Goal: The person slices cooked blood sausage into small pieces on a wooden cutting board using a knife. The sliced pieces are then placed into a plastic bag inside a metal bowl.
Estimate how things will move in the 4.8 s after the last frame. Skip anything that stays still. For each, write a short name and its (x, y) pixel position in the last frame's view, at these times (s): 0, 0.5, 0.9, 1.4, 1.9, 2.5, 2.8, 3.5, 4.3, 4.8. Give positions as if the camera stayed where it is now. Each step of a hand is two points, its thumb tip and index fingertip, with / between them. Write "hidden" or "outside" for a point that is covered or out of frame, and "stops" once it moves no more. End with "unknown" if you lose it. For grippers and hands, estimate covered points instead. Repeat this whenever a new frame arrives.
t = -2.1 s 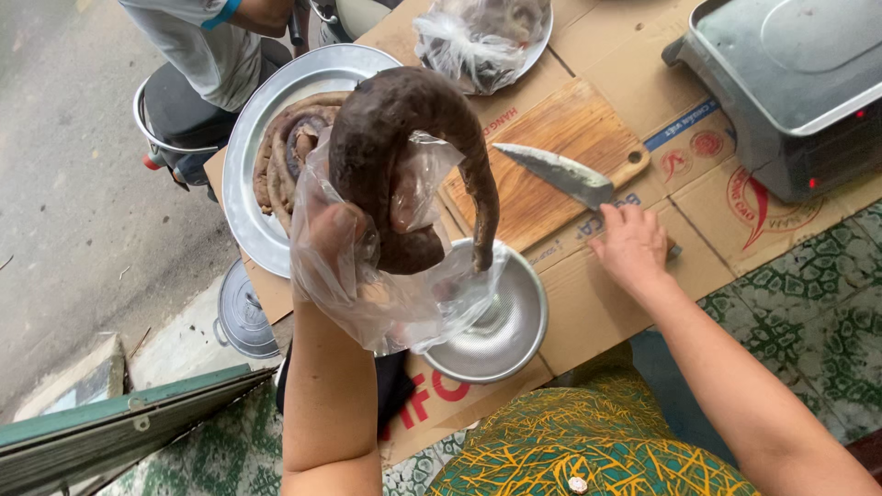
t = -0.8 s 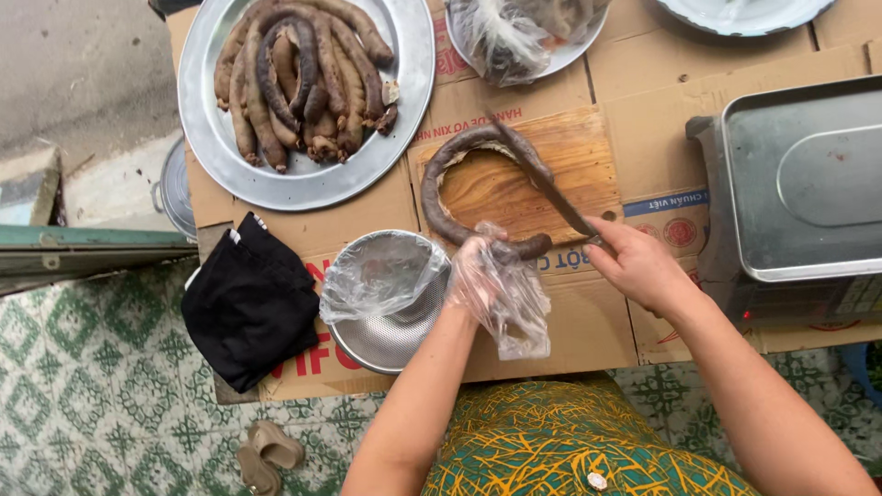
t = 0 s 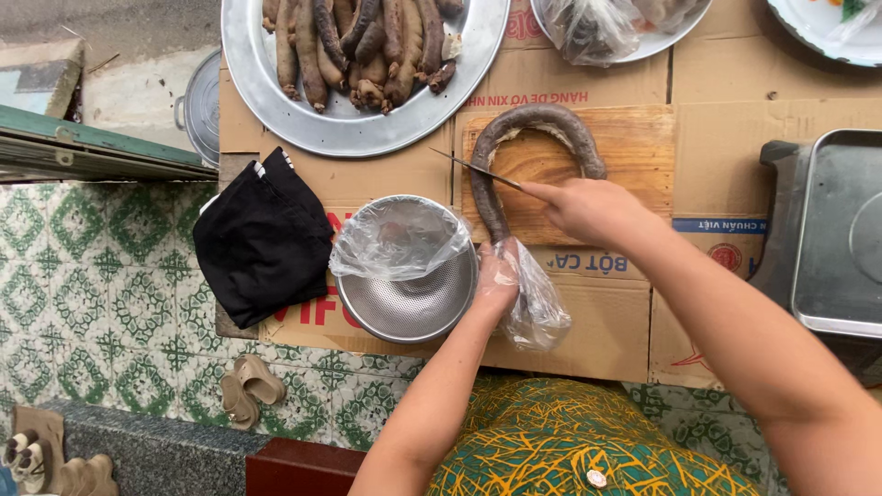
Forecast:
kitchen knife: (513, 183) (562, 210) (589, 227) (627, 253) (652, 261) (663, 265) (648, 243) (630, 232) (627, 225) (623, 198)
dark curved blood sausage: (503, 131) (549, 113) (549, 113) (549, 113) (549, 113) (559, 131) (543, 153) (543, 159) (538, 174) (531, 178)
dark blood sausage half: hidden (487, 256) (475, 212) (393, 45) stops
left hand: (510, 241)/(494, 246) (477, 243)/(495, 252) (469, 214)/(482, 221) (394, 71)/(386, 58) outside (581, 146)/(604, 135) (583, 169)/(590, 140) (554, 169)/(567, 154) (565, 171)/(591, 151) (560, 169)/(579, 155)
right hand: (549, 213)/(525, 186) (599, 245)/(581, 213) (625, 269)/(617, 227) (638, 303)/(651, 263) (647, 300)/(661, 270) (655, 296)/(660, 281) (641, 296)/(664, 250) (621, 294)/(641, 246) (620, 288)/(633, 240) (618, 250)/(628, 204)

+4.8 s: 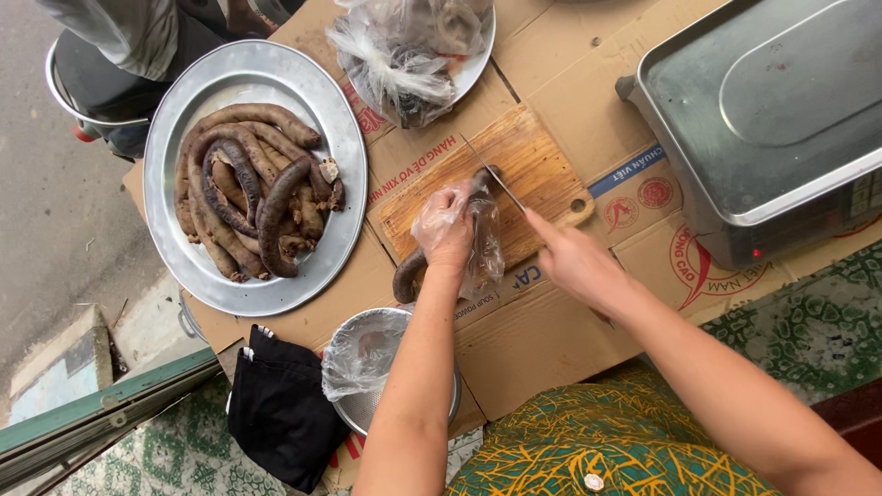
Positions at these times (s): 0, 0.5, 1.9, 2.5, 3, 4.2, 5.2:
kitchen knife: (521, 207) (542, 231) (520, 236) (495, 211) (516, 233) (501, 227) (501, 243)
left hand: (464, 206)/(469, 188) (468, 207)/(464, 191) (441, 224)/(442, 213) (443, 225)/(449, 208) (443, 225)/(441, 211) (448, 233)/(443, 218) (446, 232)/(444, 223)
right hand: (546, 252)/(529, 209) (570, 287)/(555, 241) (550, 284)/(532, 241) (521, 259)/(505, 218) (540, 280)/(525, 236) (526, 276)/(511, 232) (526, 290)/(510, 246)

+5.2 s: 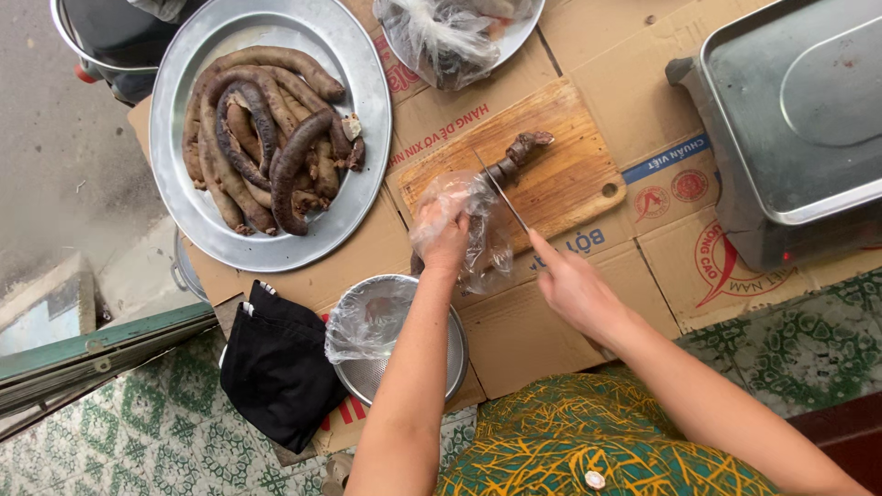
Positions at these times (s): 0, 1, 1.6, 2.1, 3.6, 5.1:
kitchen knife: (524, 225) (516, 227) (507, 214) (513, 237) (491, 233) (491, 221)
left hand: (465, 209)/(464, 200) (463, 221)/(461, 202) (461, 217)/(449, 197) (461, 220)/(453, 194) (447, 226)/(443, 211) (449, 237)/(449, 212)
right hand: (544, 275)/(533, 229) (533, 281)/(524, 233) (527, 262)/(517, 221) (537, 289)/(523, 244) (518, 281)/(503, 239) (514, 265)/(501, 224)

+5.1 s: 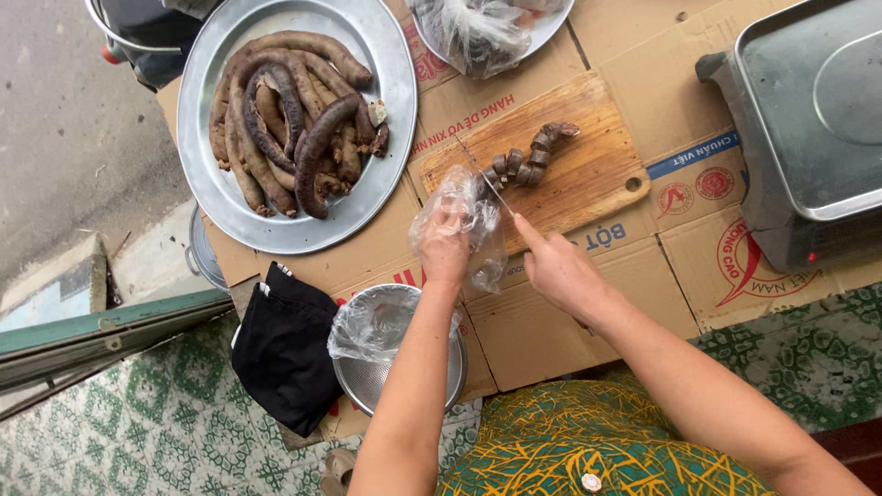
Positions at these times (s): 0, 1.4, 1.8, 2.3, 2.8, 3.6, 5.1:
kitchen knife: (509, 209) (544, 243) (527, 216) (547, 238) (543, 237) (527, 222) (535, 232)
dark curved blood sausage: (492, 182) (504, 181) (508, 178) (507, 170) stops
left hand: (463, 227)/(465, 202) (484, 219)/(475, 189) (481, 219)/(478, 189) (476, 215)/(457, 193) (482, 218)/(467, 194) (481, 217)/(472, 194) (482, 215)/(474, 191)
right hand: (529, 255)/(519, 214) (567, 295)/(555, 249) (545, 262)/(534, 222) (567, 284)/(558, 240) (565, 291)/(553, 245) (545, 266)/(535, 224) (556, 279)/(544, 233)

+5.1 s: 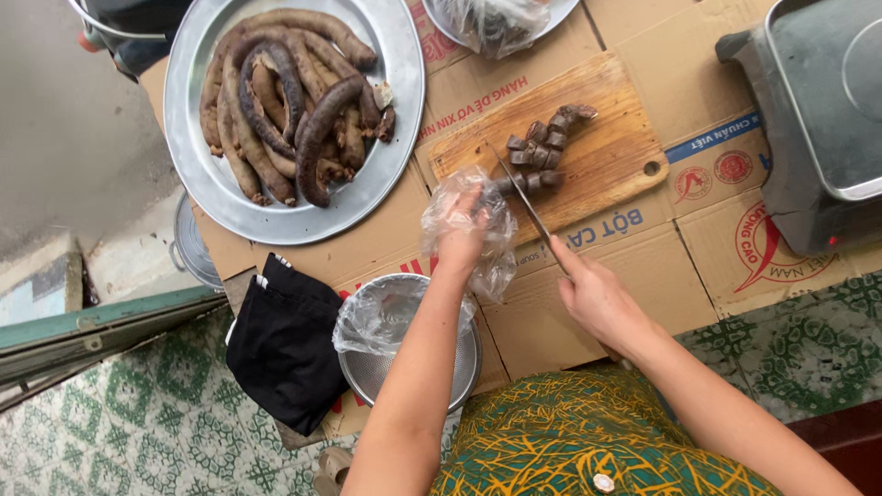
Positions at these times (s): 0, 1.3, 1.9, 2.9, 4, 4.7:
kitchen knife: (542, 230) (532, 220) (523, 216) (529, 210) (535, 220) (514, 203)
left hand: (485, 213)/(477, 188) (476, 197)/(465, 181) (471, 199)/(464, 180) (477, 203)/(461, 190) (476, 215)/(464, 200) (480, 216)/(469, 197)
right hand: (563, 279)/(551, 232) (552, 274)/(542, 231) (544, 260)/(531, 217) (565, 256)/(542, 214) (572, 261)/(546, 223) (547, 241)/(527, 206)

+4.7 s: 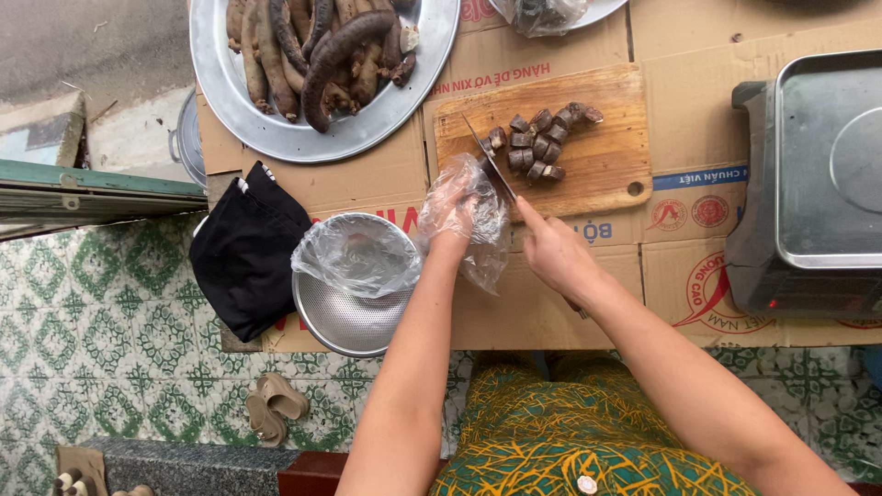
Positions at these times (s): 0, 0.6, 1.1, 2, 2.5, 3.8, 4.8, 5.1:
kitchen knife: (511, 194) (528, 222) (515, 206) (532, 236) (519, 223) (517, 208) (531, 221) (526, 210)
left hand: (475, 200)/(469, 179) (472, 201)/(464, 185) (475, 201)/(465, 187) (450, 210)/(444, 205) (471, 207)/(462, 191) (458, 201)/(453, 191) (481, 192)/(470, 178) (482, 188)/(471, 181)
right hand: (533, 239)/(523, 200) (554, 276)/(541, 231) (545, 257)/(530, 215) (558, 287)/(544, 244) (546, 270)/(531, 227) (548, 251)/(531, 213) (560, 266)/(542, 226) (559, 258)/(543, 218)

